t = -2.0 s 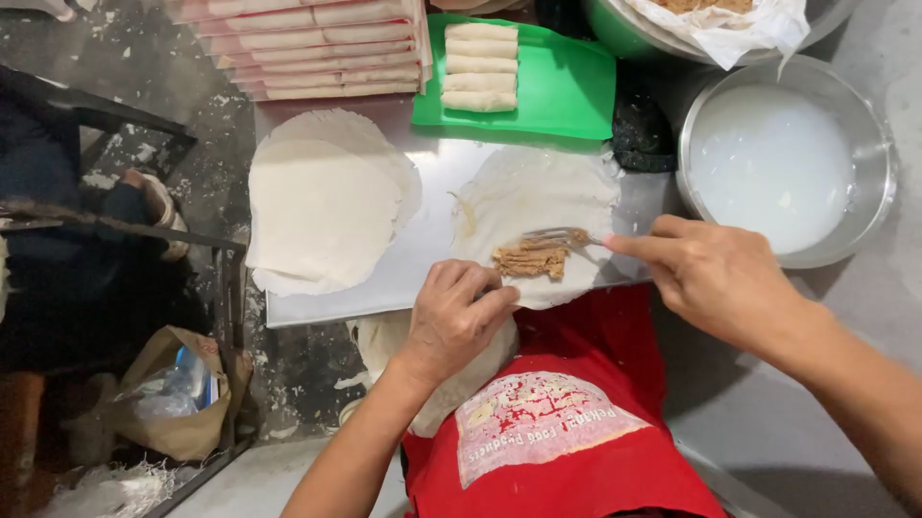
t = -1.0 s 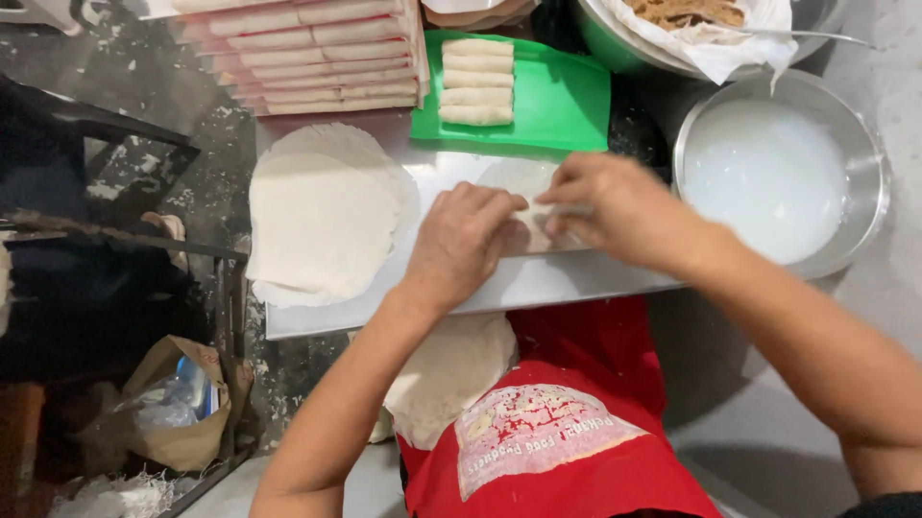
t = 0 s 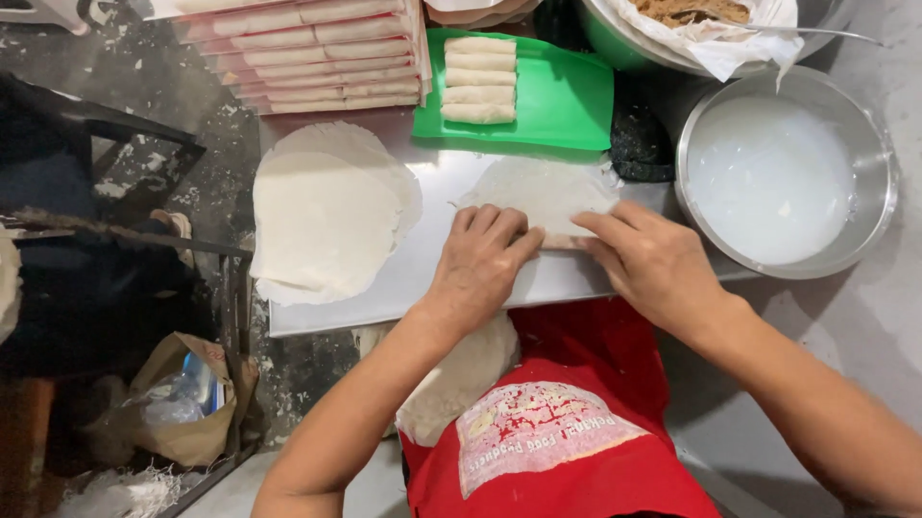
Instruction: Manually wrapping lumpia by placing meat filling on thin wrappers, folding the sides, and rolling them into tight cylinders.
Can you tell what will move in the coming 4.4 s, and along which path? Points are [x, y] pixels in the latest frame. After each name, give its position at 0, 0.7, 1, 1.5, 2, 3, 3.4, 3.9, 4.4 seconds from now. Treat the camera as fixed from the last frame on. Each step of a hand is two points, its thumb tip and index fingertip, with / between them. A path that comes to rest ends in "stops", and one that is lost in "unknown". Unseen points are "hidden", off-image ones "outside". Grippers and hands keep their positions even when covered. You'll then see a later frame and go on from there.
thin lumpia wrapper: [545, 209] [512, 210] [523, 206] [523, 212] [525, 211] [522, 179] [523, 172] [527, 154] [482, 95]
left hand: [536, 248]/[541, 237] [462, 246]/[476, 247] [508, 243]/[523, 240] [519, 247]/[516, 248] [511, 232]/[508, 233] [487, 177]/[497, 183] [490, 176]/[498, 176] [513, 155]/[508, 139] [412, 122]/[433, 95]
right hand: [585, 243]/[575, 231] [536, 242]/[511, 244] [546, 249]/[525, 249] [540, 250]/[533, 243] [545, 233]/[541, 231] [554, 172]/[544, 181] [550, 173]/[544, 171] [536, 177]/[537, 141] [519, 101]/[518, 94]

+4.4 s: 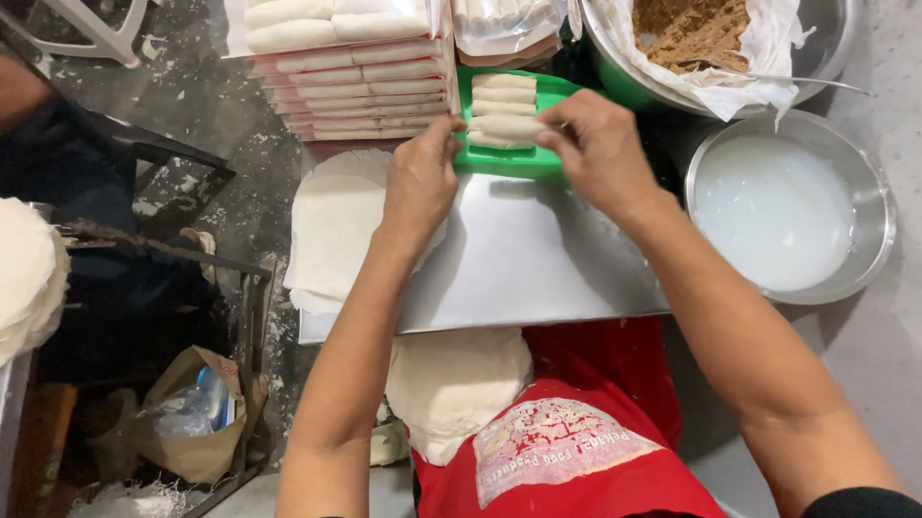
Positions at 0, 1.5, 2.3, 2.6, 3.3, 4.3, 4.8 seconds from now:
metal fork: [781, 78] [781, 78] [781, 78] [781, 78] [781, 78] [781, 78] [758, 11]
thin lumpia wrapper: [507, 129] [501, 150] stops
thin lumpia wrapper: [349, 233] [349, 233] [378, 254] [538, 244] [540, 255] [546, 263] [546, 263]
left hand: [442, 152]/[463, 128] [297, 277]/[285, 257] [333, 253]/[340, 244] [477, 189]/[487, 167] [513, 309]/[520, 316] [520, 309]/[526, 324] [529, 324]/[530, 329]
right hand: [541, 136]/[540, 129] [500, 259]/[486, 266] [424, 224]/[412, 224] [583, 162]/[567, 144] [614, 252]/[622, 187] [655, 157]/[644, 127] [880, 4]/[836, 4]

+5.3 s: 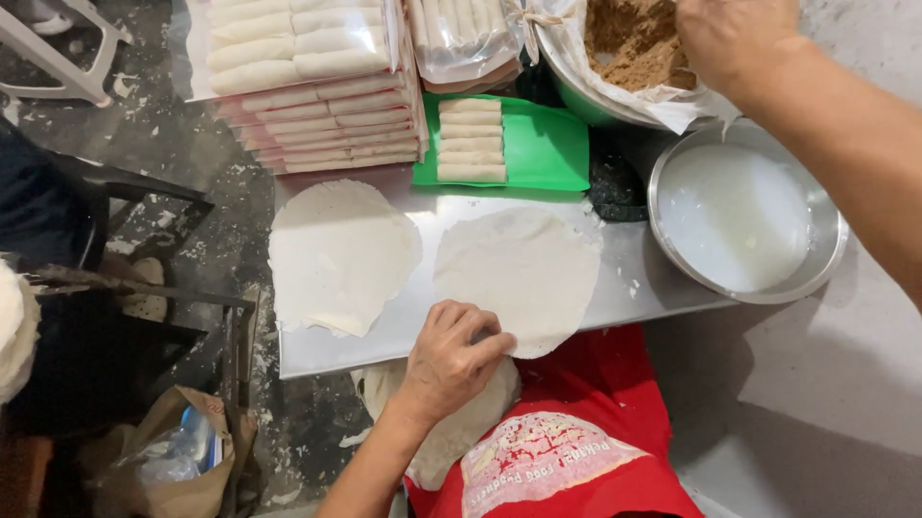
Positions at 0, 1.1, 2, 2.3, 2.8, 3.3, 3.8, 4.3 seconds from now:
metal fork: hidden [552, 303] [564, 290] [542, 287] [574, 247] [637, 169] [710, 78] [710, 78]
thin lumpia wrapper: [519, 279] [512, 263] [509, 274] [509, 274] [509, 274] [513, 273] [514, 257] [513, 258]
left hand: [504, 332]/[506, 343] [502, 305]/[500, 309] [490, 325]/[496, 336] [490, 327]/[496, 337] [490, 328]/[495, 339] [512, 335]/[498, 339] [505, 265]/[509, 250] [512, 308]/[511, 305]
right hand: [712, 34]/[706, 39] [603, 319]/[561, 304] [627, 294]/[583, 286] [600, 295]/[561, 283] [633, 264]/[593, 246] [722, 101]/[700, 98] [522, 285]/[522, 275] [531, 312]/[539, 313]

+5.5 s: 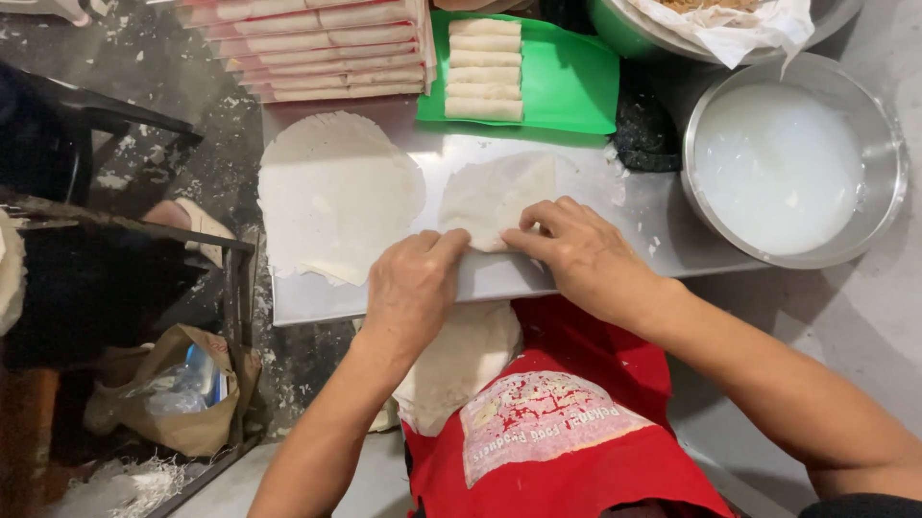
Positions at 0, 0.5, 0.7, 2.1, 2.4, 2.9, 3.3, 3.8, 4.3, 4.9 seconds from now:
thin lumpia wrapper: [500, 204] [523, 207] [522, 203] [525, 177] [526, 169] [528, 152] [552, 84] [547, 43] [545, 34] [558, 34]
thin lumpia wrapper: [340, 196] [340, 196] [340, 196] [340, 196] [340, 196] [340, 196] [340, 196] [340, 196] [340, 196] [388, 230]
left hand: [453, 246]/[466, 248] [511, 251]/[513, 241] [509, 237]/[509, 240] [490, 172]/[493, 181] [494, 171]/[496, 176] [517, 155]/[513, 136] [494, 121]/[492, 92] [511, 139]/[506, 125] [502, 173]/[504, 158] [395, 239]/[401, 237]
right hand: [535, 239]/[506, 240] [536, 254]/[528, 234] [531, 238]/[525, 233] [550, 171]/[543, 176] [549, 171]/[543, 170] [539, 174]/[533, 147] [573, 105]/[573, 90] [595, 64]/[574, 50] [566, 79]/[555, 49] [436, 259]/[419, 235]

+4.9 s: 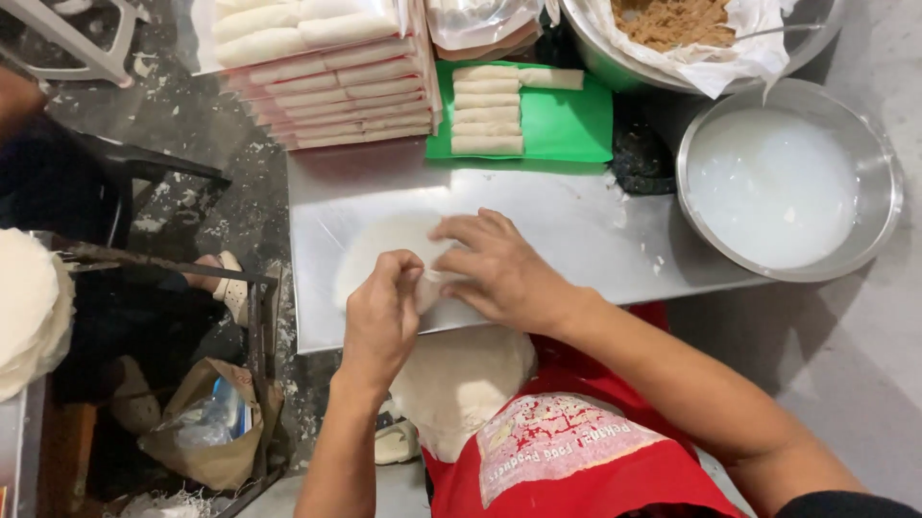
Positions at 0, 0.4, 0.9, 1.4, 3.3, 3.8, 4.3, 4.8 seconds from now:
metal fork: [771, 30] [771, 30] [771, 30] [771, 30] hidden outside [715, 9] [603, 242]
thin lumpia wrapper: [403, 262] [514, 254] [520, 248] [539, 258] stops
left hand: [409, 270]/[415, 269] [418, 210]/[432, 174] [528, 316]/[519, 311] [497, 304]/[511, 312] [514, 314]/[518, 323] [513, 316]/[518, 323] [513, 316]/[523, 315] [505, 300]/[521, 317]
right hand: [447, 287]/[431, 266] [577, 208]/[559, 188] [681, 246]/[705, 210] [497, 258]/[511, 196] unknown

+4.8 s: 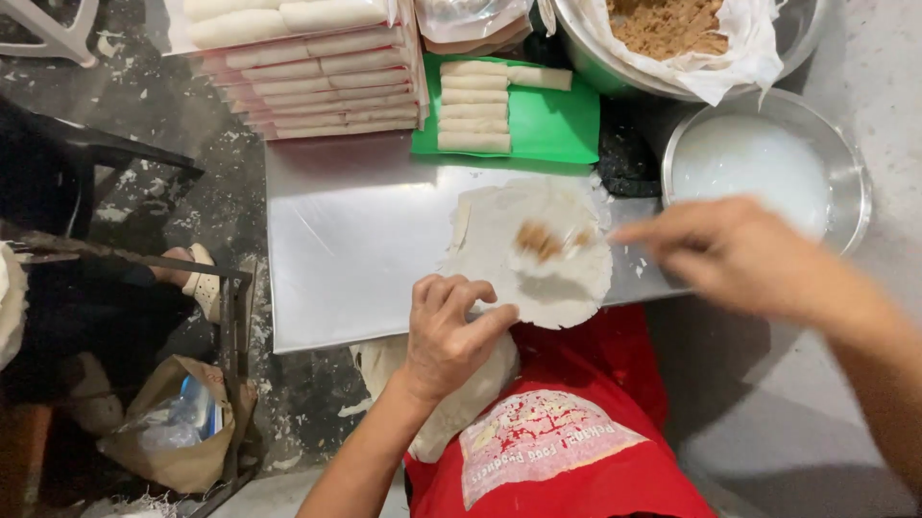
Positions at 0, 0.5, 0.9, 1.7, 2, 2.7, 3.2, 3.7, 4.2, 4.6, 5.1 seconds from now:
metal fork: [594, 239] [590, 278] [600, 287] [570, 274] [573, 263] hidden hidden hidden hidden hidden hidden
thin lumpia wrapper: [529, 253] [529, 253] [529, 253] [529, 253] [529, 253] [529, 251] [544, 231] [530, 239] [529, 232] [534, 229] [504, 226]
left hand: [494, 296]/[511, 313] [502, 310]/[508, 317] [500, 307]/[509, 318] [502, 306]/[507, 316] [503, 306]/[507, 314] [519, 320]/[508, 319] [519, 232]/[516, 222] [530, 297]/[530, 293] [540, 285]/[538, 273] [535, 263]/[556, 252] [454, 270]/[462, 270]
right hand: [666, 252]/[630, 255] [651, 297]/[605, 278] [657, 296]/[607, 287] [629, 290]/[587, 276] [630, 288]/[585, 265] unknown

